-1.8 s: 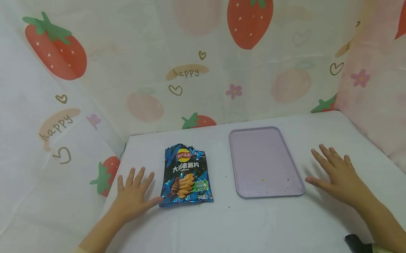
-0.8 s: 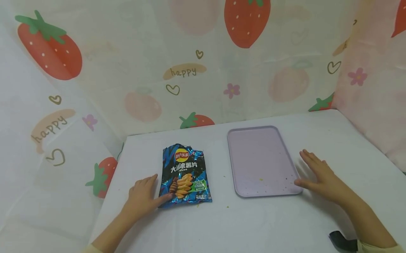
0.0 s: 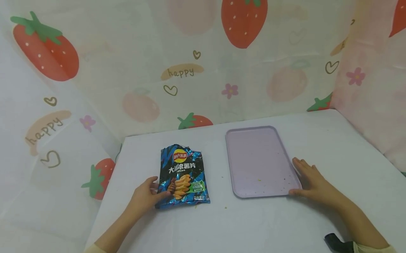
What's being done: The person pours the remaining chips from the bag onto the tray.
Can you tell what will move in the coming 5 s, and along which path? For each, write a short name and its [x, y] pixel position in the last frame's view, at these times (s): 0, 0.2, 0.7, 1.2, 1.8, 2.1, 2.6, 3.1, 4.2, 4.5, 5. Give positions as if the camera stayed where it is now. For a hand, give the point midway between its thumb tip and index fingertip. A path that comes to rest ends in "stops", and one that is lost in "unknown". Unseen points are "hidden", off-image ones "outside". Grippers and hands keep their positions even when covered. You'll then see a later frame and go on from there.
blue Lay's chip bag: [182, 176] [182, 176] [182, 176] [182, 171] [190, 154] [196, 145] [207, 135] [216, 133] [236, 125] [241, 127] [240, 130]
left hand: [165, 181] [164, 181] [164, 185] [163, 176] [167, 160] [171, 149] [181, 131] [192, 121] [214, 110] [218, 111] [217, 116]

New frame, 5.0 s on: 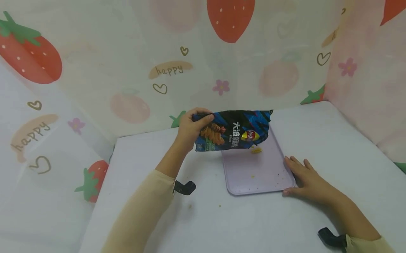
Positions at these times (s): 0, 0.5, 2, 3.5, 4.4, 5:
blue Lay's chip bag: [232, 130] [228, 126] hidden [222, 133] [222, 128] [223, 128]

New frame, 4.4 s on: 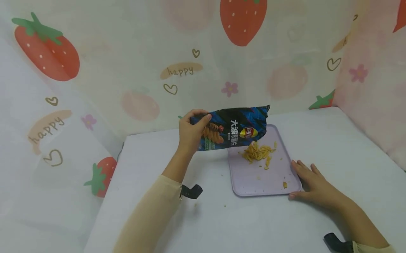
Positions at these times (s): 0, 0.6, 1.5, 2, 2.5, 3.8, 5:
blue Lay's chip bag: [231, 129] [232, 129] [232, 128] [232, 128] [231, 122] [241, 123] [242, 121]
left hand: [209, 117] [209, 115] [210, 115] [209, 114] [211, 111] [220, 107] [224, 106]

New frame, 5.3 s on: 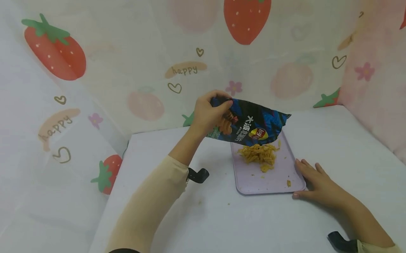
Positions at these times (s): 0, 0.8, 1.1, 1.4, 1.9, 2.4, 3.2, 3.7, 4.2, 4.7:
blue Lay's chip bag: [247, 121] [247, 131] [249, 125] [253, 123] [251, 127] [240, 130] [222, 138] [210, 147] [204, 151] [201, 153]
left hand: [229, 106] [233, 108] [234, 106] [236, 105] [231, 108] [216, 112] [191, 123] [181, 135] [176, 141] [174, 144]

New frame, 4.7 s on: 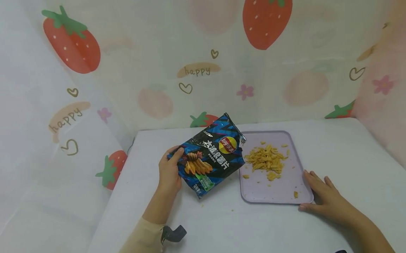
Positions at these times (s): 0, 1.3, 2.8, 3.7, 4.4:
left hand: [182, 145] [174, 148] [184, 163] [188, 166] unknown

